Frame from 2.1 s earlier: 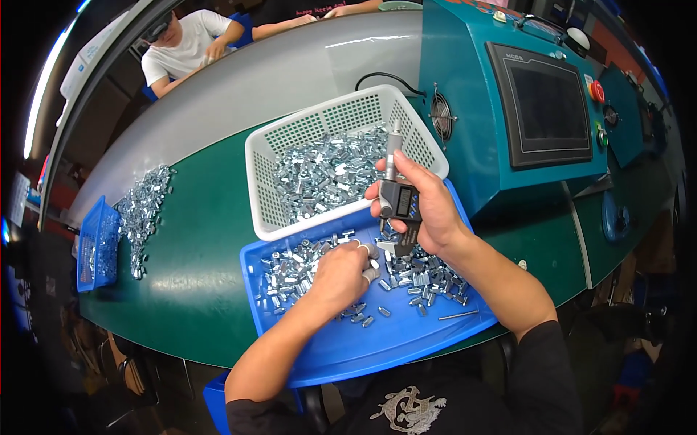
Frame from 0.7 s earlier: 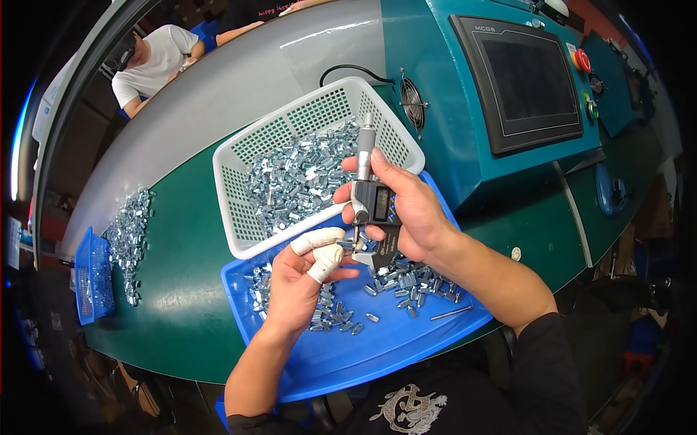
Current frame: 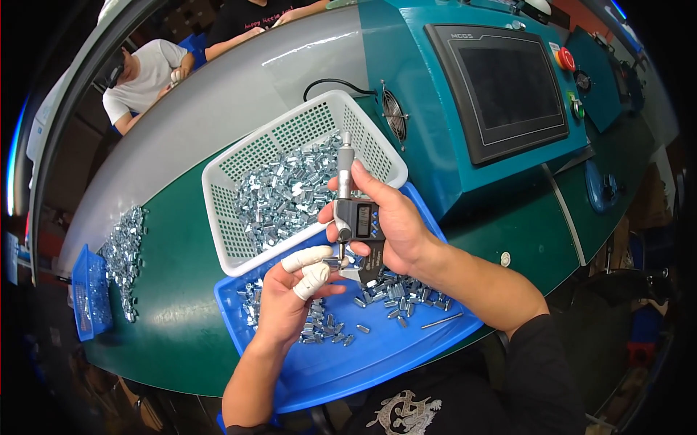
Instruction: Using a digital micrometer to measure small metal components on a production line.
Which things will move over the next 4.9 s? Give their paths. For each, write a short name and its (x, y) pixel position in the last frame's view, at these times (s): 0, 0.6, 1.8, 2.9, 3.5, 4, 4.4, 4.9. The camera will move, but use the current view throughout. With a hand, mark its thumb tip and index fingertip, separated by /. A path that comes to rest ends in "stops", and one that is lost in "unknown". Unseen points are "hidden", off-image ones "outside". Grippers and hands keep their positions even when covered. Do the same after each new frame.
small silver metal part: (334, 262) (309, 228) hidden hidden hidden hidden hidden hidden
small silver metal part: hidden hidden hidden (324, 254) (343, 263) stops
left hand: (323, 270)/(327, 251) (308, 242)/(302, 225) (362, 299)/(347, 292) (328, 266)/(331, 242) (335, 267)/(337, 253) stops

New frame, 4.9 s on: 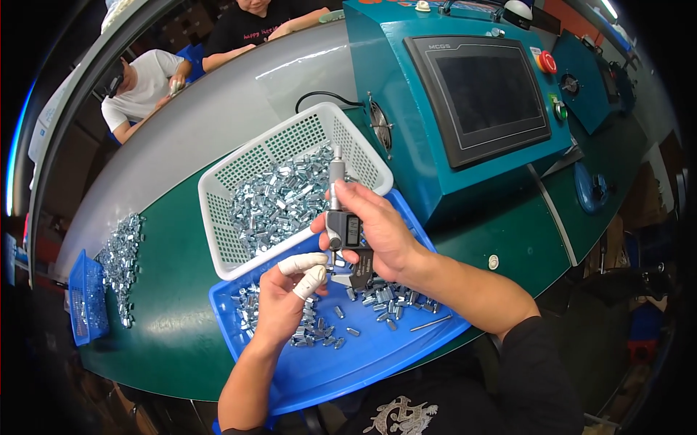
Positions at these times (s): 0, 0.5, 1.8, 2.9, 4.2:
digital micrometer: (344, 231) (348, 228) (355, 221) (354, 229) hidden
right hand: (344, 180)/(327, 197) (352, 177)/(327, 191) (357, 169)/(334, 187) (358, 175)/(331, 196) unknown

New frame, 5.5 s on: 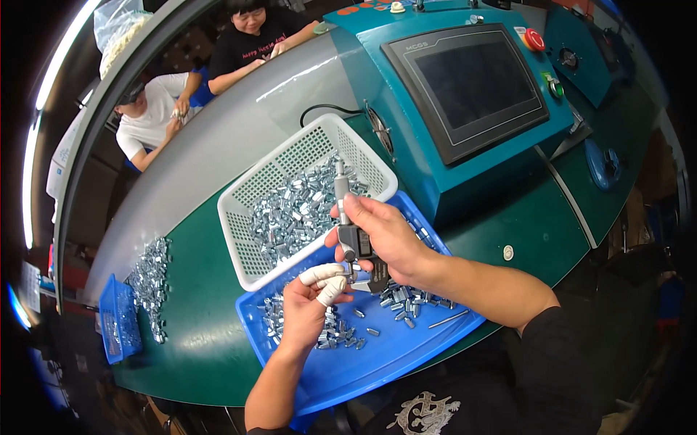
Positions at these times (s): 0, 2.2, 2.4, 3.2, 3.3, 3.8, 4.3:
digital micrometer: (355, 241) (367, 237) (367, 237) (361, 237) (363, 239) (373, 232) (376, 234)
left hand: (340, 280)/(340, 267) (347, 278)/(350, 262) (347, 279)/(350, 264) (348, 280)/(348, 265) (347, 278)/(347, 264) (375, 294)/(359, 281) (387, 309)/(372, 301)
right hand: (350, 196)/(335, 214) (370, 180)/(343, 205) (370, 180)/(341, 204) (355, 191)/(344, 208) (360, 192)/(343, 208) (369, 186)/(350, 200) (372, 186)/(349, 200)

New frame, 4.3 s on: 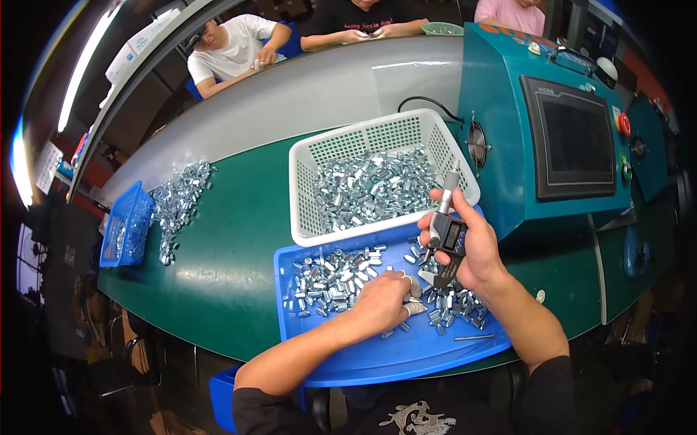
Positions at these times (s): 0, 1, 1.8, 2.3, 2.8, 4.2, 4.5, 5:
left hand: (420, 309)/(408, 296) (411, 296)/(404, 284) (408, 266)/(412, 251) (409, 268)/(414, 256) (409, 266)/(414, 256) (404, 266)/(405, 251) (404, 269)/(409, 255) (409, 270)/(413, 256)

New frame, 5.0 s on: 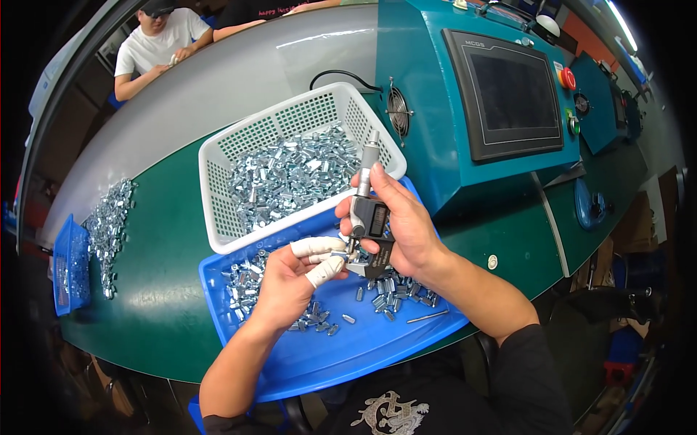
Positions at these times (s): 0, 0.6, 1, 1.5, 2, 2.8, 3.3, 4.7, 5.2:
left hand: (340, 260)/(342, 244) (338, 260)/(340, 244) (277, 213)/(253, 187) (327, 264)/(319, 254) (339, 251)/(341, 241) (338, 260)/(341, 245) (337, 257)/(340, 243) (334, 264)/(335, 254) (334, 253)/(334, 237)

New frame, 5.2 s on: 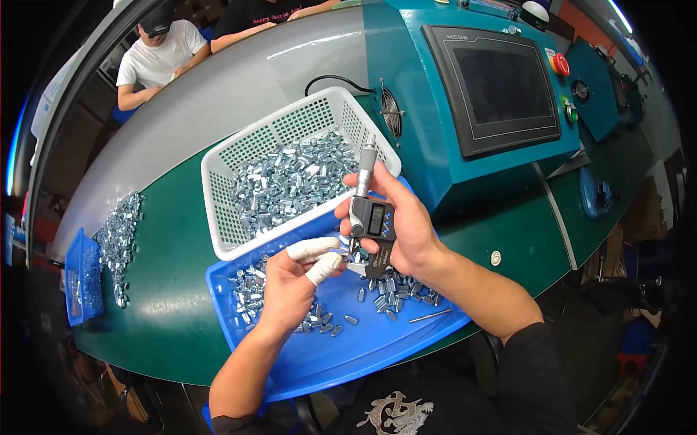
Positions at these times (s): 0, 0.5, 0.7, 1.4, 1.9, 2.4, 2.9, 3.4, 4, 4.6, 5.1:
digital micrometer: (371, 219) (369, 221) (370, 220) (370, 223) (387, 213) (384, 214) (375, 222) (366, 220) (361, 223) (380, 218) (370, 225)
small silver metal part: hidden hidden hidden hidden hidden (356, 270) (350, 255) (348, 258) (341, 258) hidden hidden
left hand: (333, 257)/(333, 241) (340, 263)/(344, 249) (341, 262)/(344, 246) (335, 258)/(330, 245) (365, 294)/(351, 284) (358, 281)/(349, 273) (345, 263)/(345, 246) (343, 265)/(346, 249) (342, 267)/(338, 252) (305, 231)/(289, 214) (376, 289)/(361, 277)
right hand: (385, 163)/(348, 182) (376, 166)/(350, 188) (377, 166)/(352, 186) (375, 169)/(350, 191) (396, 160)/(364, 178) (393, 160)/(362, 178) (384, 167)/(351, 183) (375, 170)/(355, 187) (370, 174)/(347, 188) (384, 170)/(355, 179) (371, 177)/(347, 187)

